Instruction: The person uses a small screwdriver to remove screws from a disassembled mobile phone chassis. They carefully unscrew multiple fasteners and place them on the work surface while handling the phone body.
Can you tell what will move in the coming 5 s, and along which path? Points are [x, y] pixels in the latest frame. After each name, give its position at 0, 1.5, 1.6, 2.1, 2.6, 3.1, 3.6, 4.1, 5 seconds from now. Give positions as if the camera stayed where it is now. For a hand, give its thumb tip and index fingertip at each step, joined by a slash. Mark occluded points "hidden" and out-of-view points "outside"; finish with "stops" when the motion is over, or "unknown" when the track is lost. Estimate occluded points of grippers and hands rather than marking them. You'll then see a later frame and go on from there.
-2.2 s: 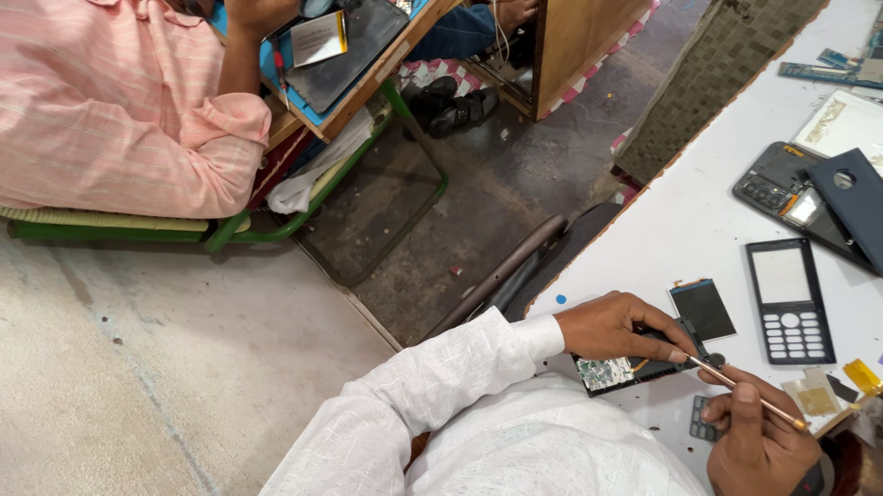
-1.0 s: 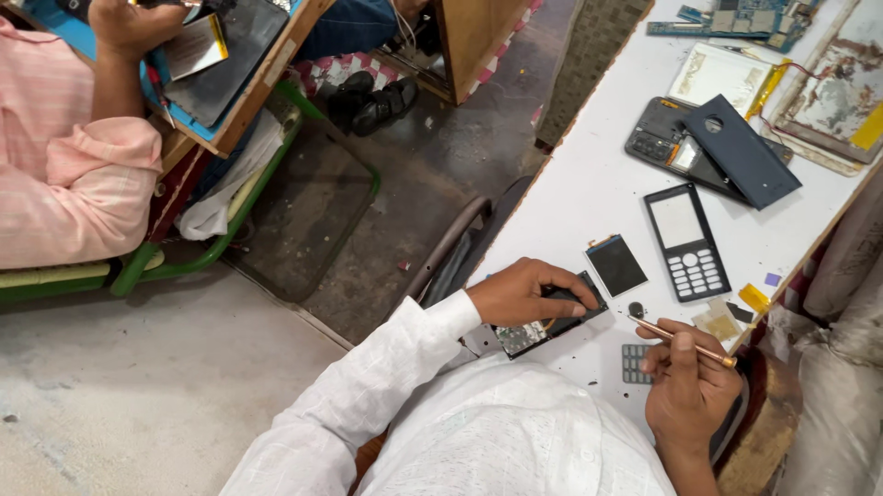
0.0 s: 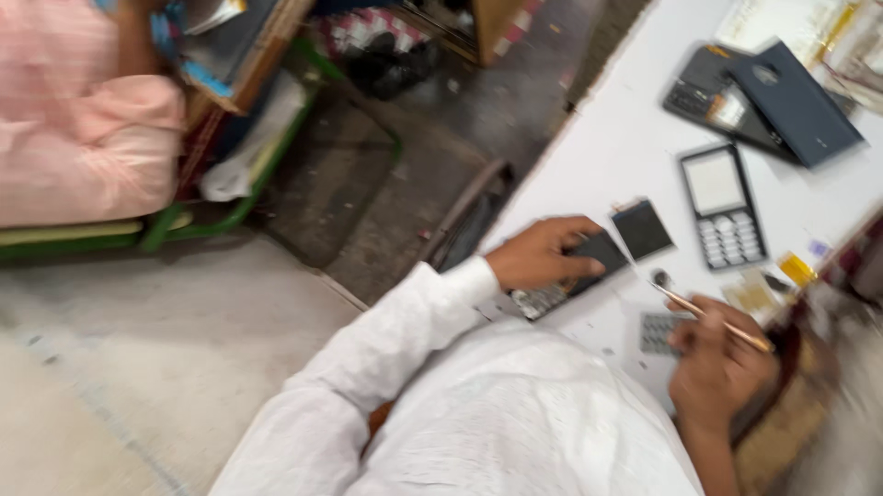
copper precision screwdriver: [711, 317] [687, 301] [688, 302] [690, 305] [690, 306] [702, 299] [699, 296] [701, 303] [698, 312]
left hand: [598, 270]/[606, 247] [590, 268]/[598, 240] [591, 270]/[602, 245] [595, 274]/[601, 260] [595, 274]/[605, 252] [597, 268]/[612, 233] [596, 266]/[609, 232] [599, 267]/[615, 232] [600, 283]/[612, 251]
right hand: [713, 310]/[695, 306] [684, 298]/[675, 287] [686, 301]/[677, 287] [687, 304]/[675, 289] [690, 304]/[677, 289] [699, 291]/[684, 285] [697, 288]/[681, 282] [698, 295]/[684, 289] [693, 304]/[681, 299]

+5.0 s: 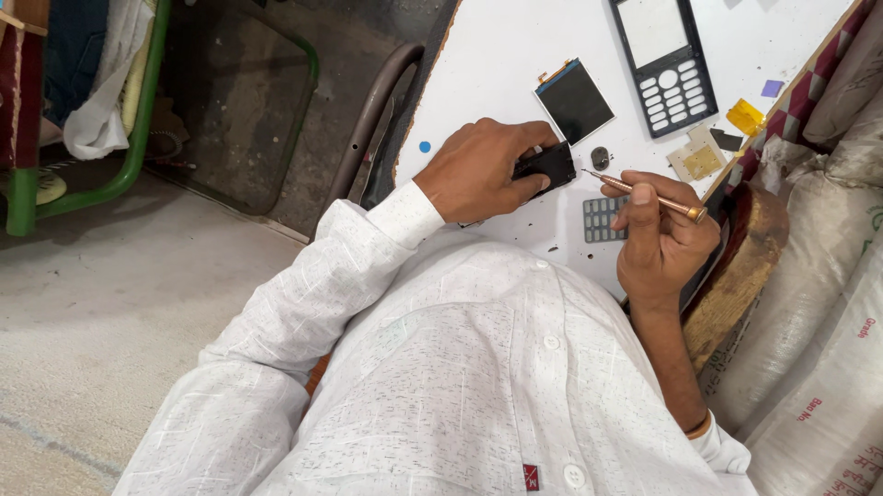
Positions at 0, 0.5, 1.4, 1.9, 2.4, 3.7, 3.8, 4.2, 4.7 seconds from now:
copper precision screwdriver: [646, 194] [649, 192] [661, 179] [650, 189] [651, 193] [623, 208] [623, 206] [622, 194] [595, 184]
black phone chassis with circuit board: [524, 179] [526, 154] [530, 164] [521, 167] [522, 182] [530, 170] [531, 170] [530, 170] [521, 166]
small LCD screen: [574, 102] [575, 99] [549, 84] stops
left hand: [541, 182]/[551, 142] [545, 171]/[542, 126] [550, 183]/[567, 162] [539, 198]/[558, 168] [542, 214]/[553, 177] [548, 200]/[555, 164] [548, 200]/[554, 166] [549, 200]/[558, 162] [546, 195]/[554, 158]
right hand: [640, 186]/[628, 183] [642, 184]/[629, 181] [648, 177]/[638, 178] [646, 181]/[632, 179] [643, 183]/[631, 176] [609, 192]/[608, 183] [606, 192]/[606, 188] [597, 176]/[602, 176] [573, 176]/[583, 169]

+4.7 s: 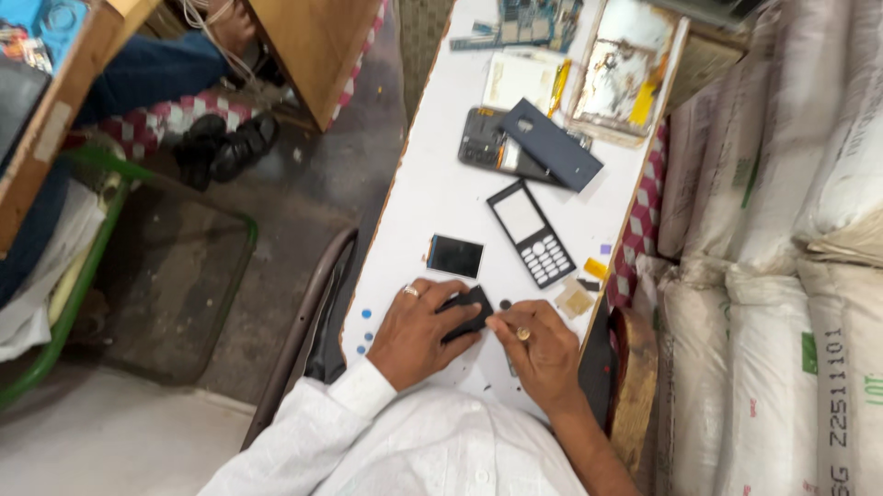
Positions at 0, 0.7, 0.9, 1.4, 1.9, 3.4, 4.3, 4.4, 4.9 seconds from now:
copper precision screwdriver: [512, 328] [517, 325] [517, 320] [519, 316] [529, 303] [524, 314] [519, 320] [519, 327] [557, 314]
black phone chassis with circuit board: [451, 320] [452, 317] [456, 313] [460, 311] [465, 307] [464, 312] [458, 319] stops
left hand: [475, 341]/[476, 310] [478, 336]/[479, 308] [482, 333]/[481, 305] [485, 332]/[484, 304] [488, 327]/[488, 299] [490, 332]/[488, 305] [482, 340]/[483, 310] stops
right hand: [494, 323]/[500, 317] [499, 320]/[524, 303] [504, 322]/[522, 301] [506, 320]/[523, 300] [500, 295]/[514, 272] [509, 317]/[525, 298] [503, 320]/[522, 306] [505, 329]/[519, 314] [531, 315]/[573, 292]

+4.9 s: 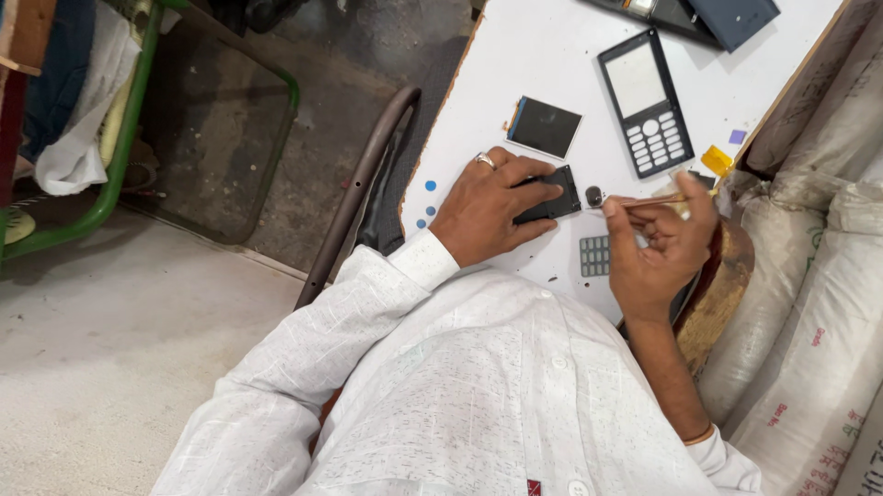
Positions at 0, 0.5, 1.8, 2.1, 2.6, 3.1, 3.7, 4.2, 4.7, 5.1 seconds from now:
copper precision screwdriver: [648, 203] [649, 218] [612, 223] [591, 222] [598, 215] [609, 208] [600, 213] [602, 214] [618, 217] [674, 233]
left hand: [549, 229]/[554, 193] [547, 236]/[554, 174] [546, 238]/[546, 183] [553, 234]/[555, 181] [558, 227]/[555, 172] [558, 223]/[559, 171] [559, 224]/[560, 170] [558, 222]/[560, 170] [553, 242]/[557, 180] [550, 243]/[552, 177]
right hand: [614, 202]/[678, 178] [626, 219]/[691, 198] [590, 224]/[638, 203] [577, 220]/[599, 215] [583, 223]/[608, 204] [583, 190]/[599, 167] [588, 217]/[612, 192] [588, 214]/[610, 204] [593, 210]/[638, 192] [657, 231]/[727, 212]

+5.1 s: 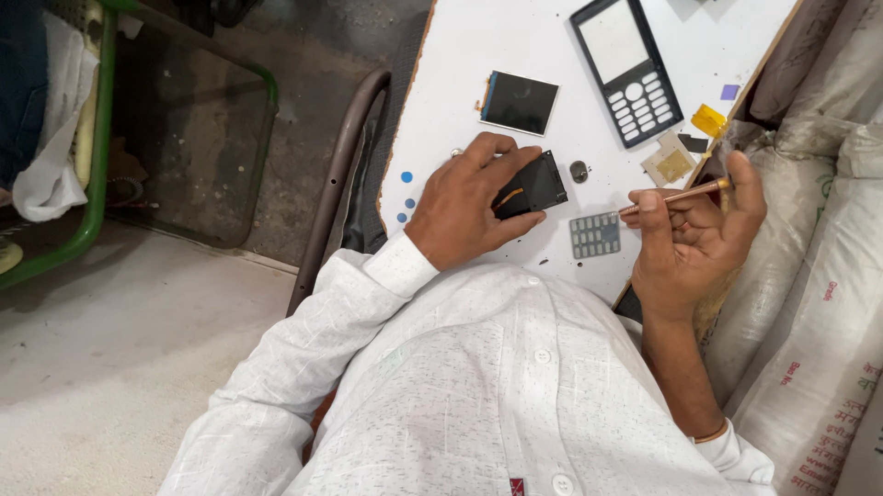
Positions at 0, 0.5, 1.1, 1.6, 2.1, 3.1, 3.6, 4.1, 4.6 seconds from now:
copper precision screwdriver: [669, 198] [608, 215] [596, 219] [595, 218] [578, 209] [624, 203] [627, 204] [601, 203] [594, 203]
black phone chassis with circuit board: [515, 190] [528, 210] [529, 220] [535, 227] [525, 222] [512, 199] [503, 194] stops
left hand: [538, 221]/[535, 150] [555, 240]/[558, 158] [538, 216]/[549, 195] [540, 227]/[552, 200] [532, 202]/[543, 187] [534, 180]/[519, 171] [536, 225]/[533, 181] [537, 216]/[534, 174] [537, 215]/[534, 175]
right hand: [651, 197]/[725, 170] [592, 220]/[590, 204] [574, 225]/[577, 211] [561, 231]/[572, 209] [549, 223]/[551, 214] [615, 204]/[662, 175] [619, 208]/[667, 182] [595, 206]/[636, 176] [582, 206]/[615, 178]

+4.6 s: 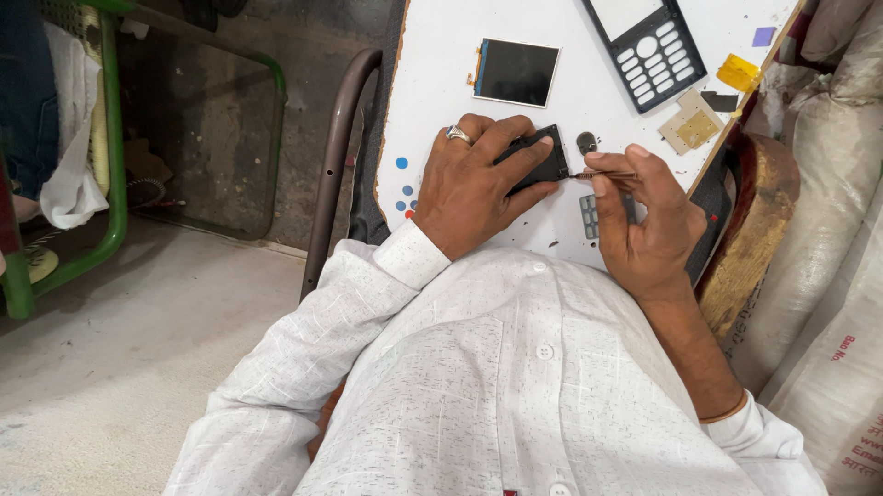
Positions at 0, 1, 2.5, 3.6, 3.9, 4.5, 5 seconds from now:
copper precision screwdriver: [610, 175] [612, 176] [609, 178] [599, 169] [598, 175] [614, 161] [649, 155]
right hand: [598, 179]/[633, 145] [599, 180]/[643, 148] [596, 181]/[634, 152] [575, 174]/[610, 146] [578, 178]/[612, 158] [593, 156]/[641, 126] [634, 156]/[699, 119]

